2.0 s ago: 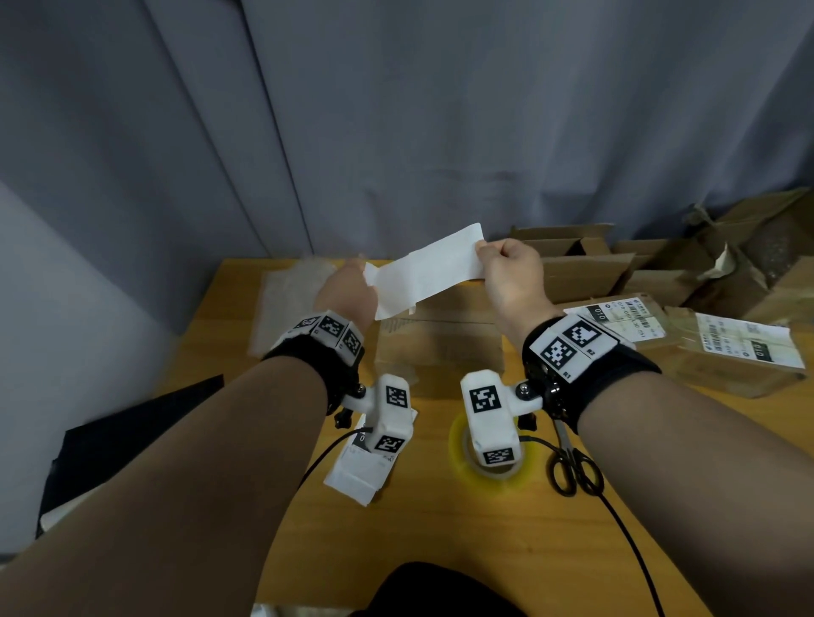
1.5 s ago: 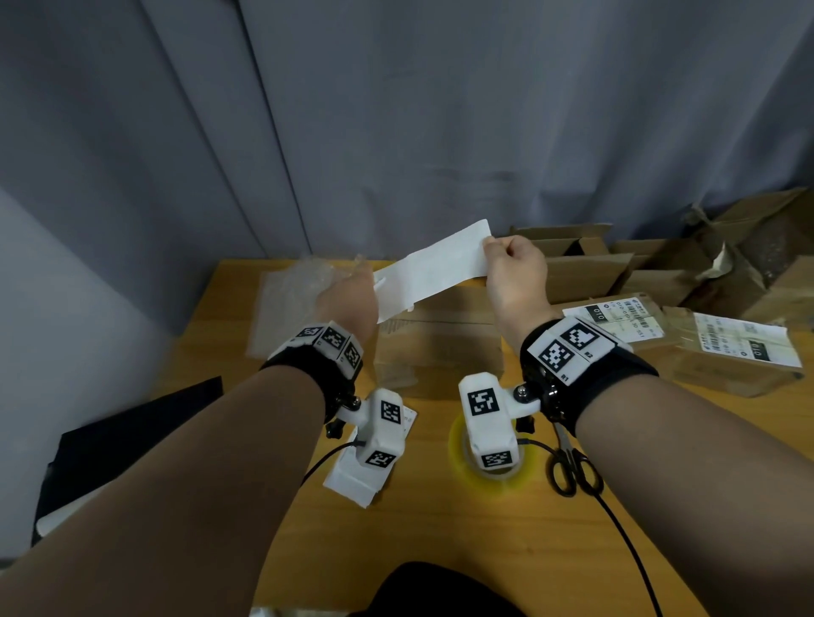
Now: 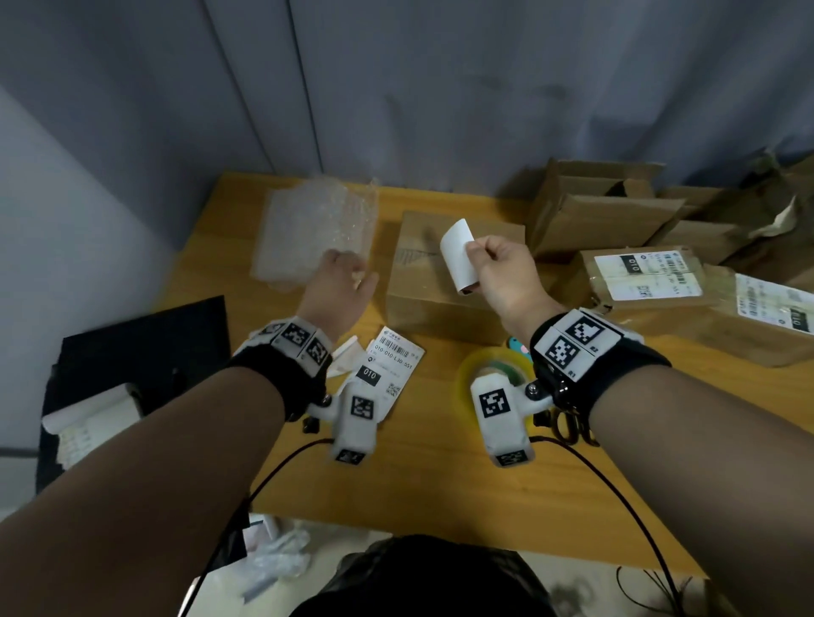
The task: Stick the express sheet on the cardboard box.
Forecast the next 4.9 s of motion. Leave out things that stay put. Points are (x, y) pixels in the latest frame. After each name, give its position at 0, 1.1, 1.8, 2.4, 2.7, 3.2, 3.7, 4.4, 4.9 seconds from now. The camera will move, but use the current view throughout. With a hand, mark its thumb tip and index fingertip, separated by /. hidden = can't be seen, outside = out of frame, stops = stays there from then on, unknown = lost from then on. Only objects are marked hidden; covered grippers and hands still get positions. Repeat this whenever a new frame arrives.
white express shipping label: (458, 254) (477, 207) (463, 246) (458, 249) (460, 251) (461, 258) (459, 259) (464, 259) (470, 261)
left hand: (377, 270)/(369, 276) (440, 224)/(446, 199) (425, 242)/(435, 239) (425, 245)/(428, 242) (428, 245)/(431, 243) (426, 251)/(431, 249) (427, 253)/(433, 253) (427, 254)/(425, 246) (455, 272)/(443, 240)
right hand: (471, 238)/(461, 249) (508, 206)/(504, 210) (500, 250)/(485, 248) (489, 242)/(486, 245) (490, 245)/(485, 248) (499, 252)/(503, 246) (452, 294)/(475, 244) (482, 294)/(487, 256) (481, 300)/(486, 260)

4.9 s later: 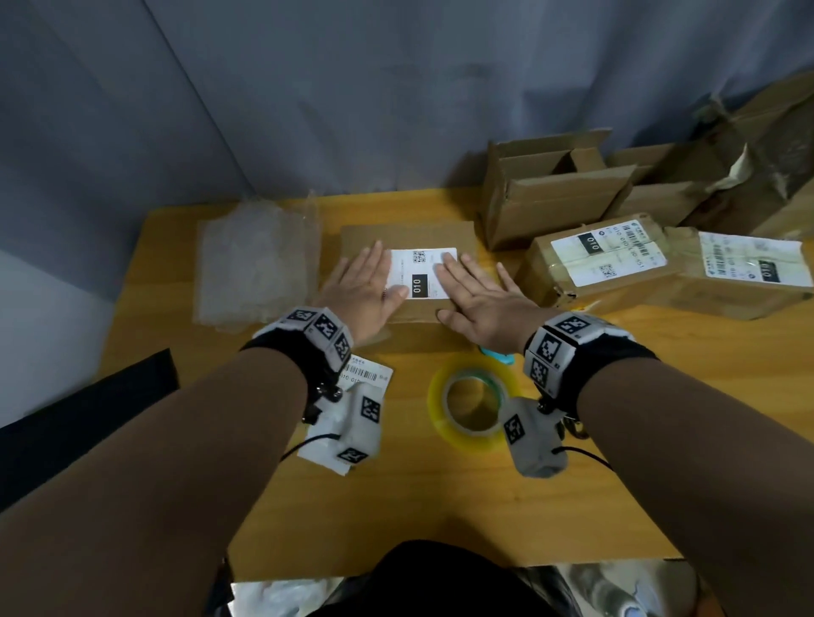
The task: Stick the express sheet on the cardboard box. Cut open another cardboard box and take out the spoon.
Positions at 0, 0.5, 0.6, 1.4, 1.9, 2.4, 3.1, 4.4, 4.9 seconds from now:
white express shipping label: (417, 274) (416, 273) (415, 272) (408, 274) (413, 223) (408, 178) stops
larger plain cardboard box: (410, 279) (410, 279) (410, 279) (410, 279) (412, 237) (410, 190) stops
small taped cardboard box with label: (600, 265) (600, 265) (600, 265) (600, 265) (600, 265) (600, 265) (600, 269) (460, 283) (440, 286)
small teal box cutter: (499, 355) (499, 355) (499, 355) (499, 355) (499, 355) (499, 355) (499, 355) (509, 321) (541, 266)
left hand: (405, 286)/(388, 251) (404, 287)/(387, 250) (395, 282)/(373, 247) (412, 303)/(398, 260) (394, 278)/(376, 235) (379, 216)/(379, 196) (531, 295)/(509, 270) (435, 304)/(414, 265) (424, 284)/(412, 251)
right hand: (437, 312)/(437, 266) (437, 310)/(439, 266) (437, 292)/(439, 268) (417, 306)/(422, 259) (455, 264)/(449, 227) (471, 219)/(447, 181) (626, 295)/(626, 254) (509, 325)/(510, 309) (534, 272)/(532, 246)

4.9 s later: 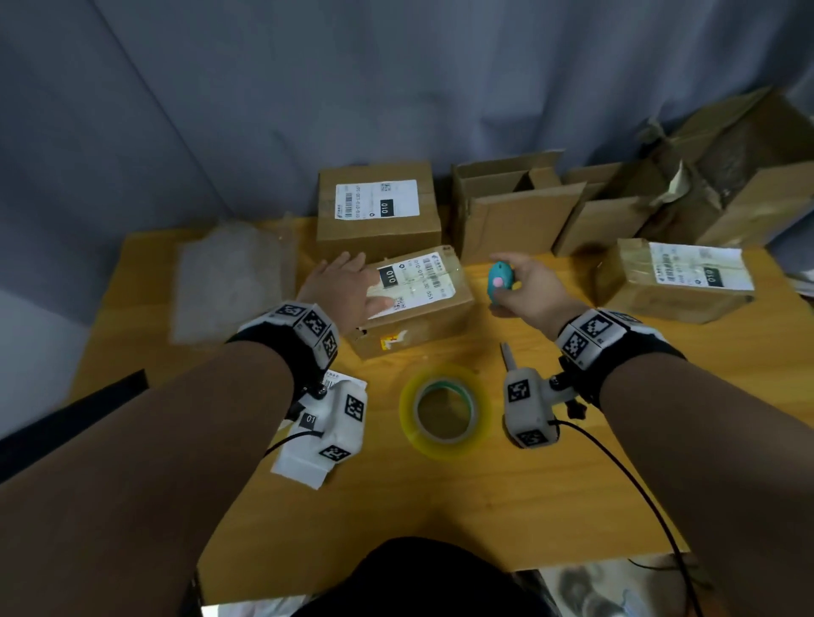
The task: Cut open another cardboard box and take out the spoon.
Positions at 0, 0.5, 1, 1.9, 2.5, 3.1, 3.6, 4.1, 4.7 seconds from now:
small teal box cutter: (500, 279) (489, 258) (479, 259) (481, 275) (488, 272) (390, 283) (393, 285) (418, 281) (451, 270)
left hand: (390, 298)/(380, 267) (451, 317)/(422, 241) (449, 319)/(418, 250) (450, 318)/(417, 248) (445, 315)/(414, 244) (382, 333)/(355, 262) (382, 334)/(357, 262) (408, 330)/(384, 255) (409, 332)/(393, 255)
right hand: (493, 284)/(491, 260) (488, 257)/(485, 240) (472, 259)/(471, 253) (476, 270)/(472, 265) (485, 273)/(478, 266) (398, 286)/(381, 278) (402, 284)/(385, 278) (436, 280)/(416, 271) (471, 268)/(450, 258)

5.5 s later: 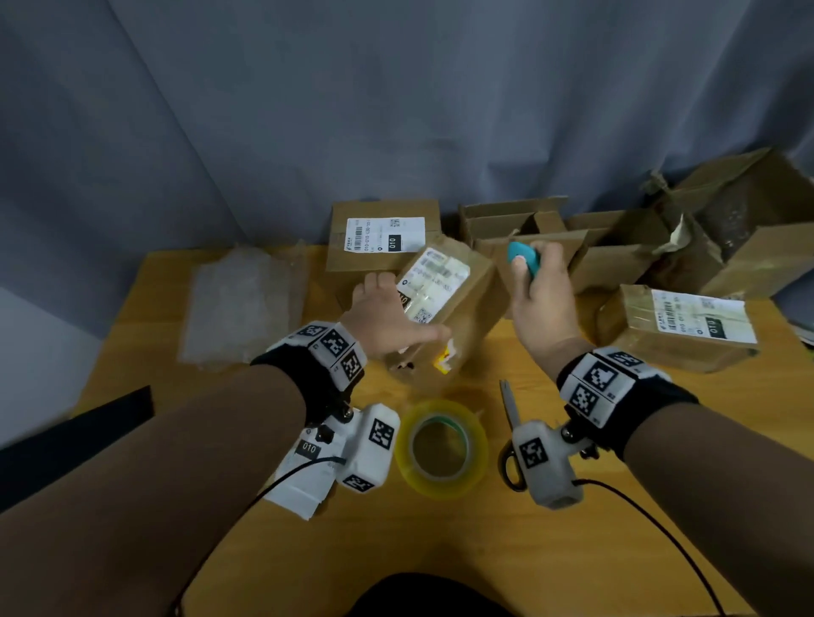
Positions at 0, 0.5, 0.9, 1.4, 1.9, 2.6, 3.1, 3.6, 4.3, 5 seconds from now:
small taped cardboard box with label: (441, 305) (431, 304) (430, 341) (407, 345) (404, 338) (406, 338) (411, 339) stops
small teal box cutter: (523, 257) (471, 266) (430, 283) (440, 302) (420, 314) (450, 315) (469, 318) (479, 314) (476, 315) (482, 337)
left hand: (449, 335)/(394, 278) (399, 292)/(375, 229) (420, 374)/(400, 271) (411, 380)/(395, 289) (392, 370)/(388, 289) (386, 373)/(391, 292) (428, 368)/(423, 290) (420, 363)/(402, 292) stops
right hand: (517, 253)/(521, 247) (463, 258)/(460, 256) (421, 283)/(420, 277) (441, 303)/(435, 290) (429, 317)/(417, 301) (458, 315)/(447, 309) (479, 321)/(465, 313) (476, 310)/(479, 309) (472, 310)/(474, 302) (476, 332)/(477, 341)

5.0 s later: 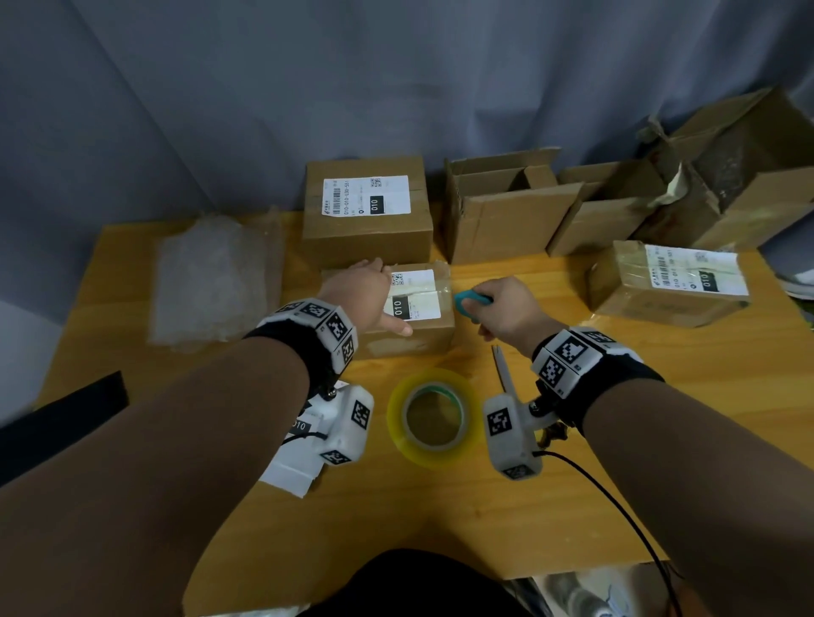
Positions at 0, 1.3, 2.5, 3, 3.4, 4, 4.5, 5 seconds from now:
small taped cardboard box with label: (398, 309) (382, 310) (387, 312) (390, 313) (390, 315) (400, 314) (439, 303) (432, 301)
small teal box cutter: (472, 302) (412, 255) (427, 258) (425, 255) (425, 256) (433, 259) (492, 268) (482, 258)
left hand: (410, 330)/(387, 262) (360, 310)/(337, 290) (369, 340)/(360, 290) (364, 344)/(365, 285) (368, 343)/(356, 301) (361, 288)/(360, 290) (342, 305)/(338, 306) (416, 272)/(388, 318)
right hand: (466, 296)/(467, 306) (406, 290)/(396, 264) (410, 293)/(416, 260) (414, 272)/(418, 267) (411, 277)/(413, 274) (406, 304)/(436, 296) (460, 288)/(484, 298) (429, 295)/(462, 287)

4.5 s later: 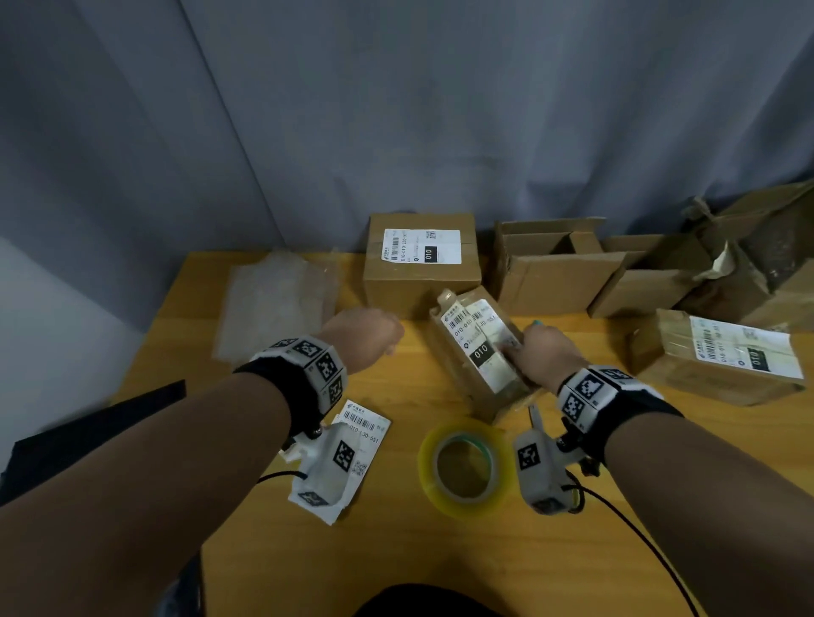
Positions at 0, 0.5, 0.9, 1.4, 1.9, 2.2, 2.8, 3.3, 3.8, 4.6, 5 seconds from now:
small taped cardboard box with label: (481, 351) (475, 349) (469, 342) (445, 345) (440, 346) (454, 346) (446, 346) (451, 336) (445, 346) stops
small teal box cutter: (535, 324) (536, 314) (540, 309) (534, 303) (519, 315) (546, 331) (516, 302) (518, 340) (521, 381) stops
white spoon: hidden hidden hidden (438, 363) (438, 363) (438, 363) (438, 363) (438, 363) (438, 363) (407, 348) (409, 358)
left hand: (392, 343)/(387, 344) (464, 321)/(433, 360) (432, 332)/(428, 339) (395, 309)/(382, 315) (435, 375)/(419, 345) (433, 385)/(440, 363) (391, 362)/(413, 358) (439, 378)/(404, 312) (434, 396)/(410, 298) (407, 399)/(395, 388) (407, 395)/(393, 382)
right hand: (502, 340)/(524, 351) (472, 342)/(504, 339) (510, 325)/(507, 334) (502, 342)/(510, 290) (491, 344)/(501, 293) (501, 348)/(510, 324) (484, 351)/(504, 311) (525, 312)/(516, 325) (534, 366)/(543, 356) (423, 355)/(433, 364) (441, 362)/(447, 371)

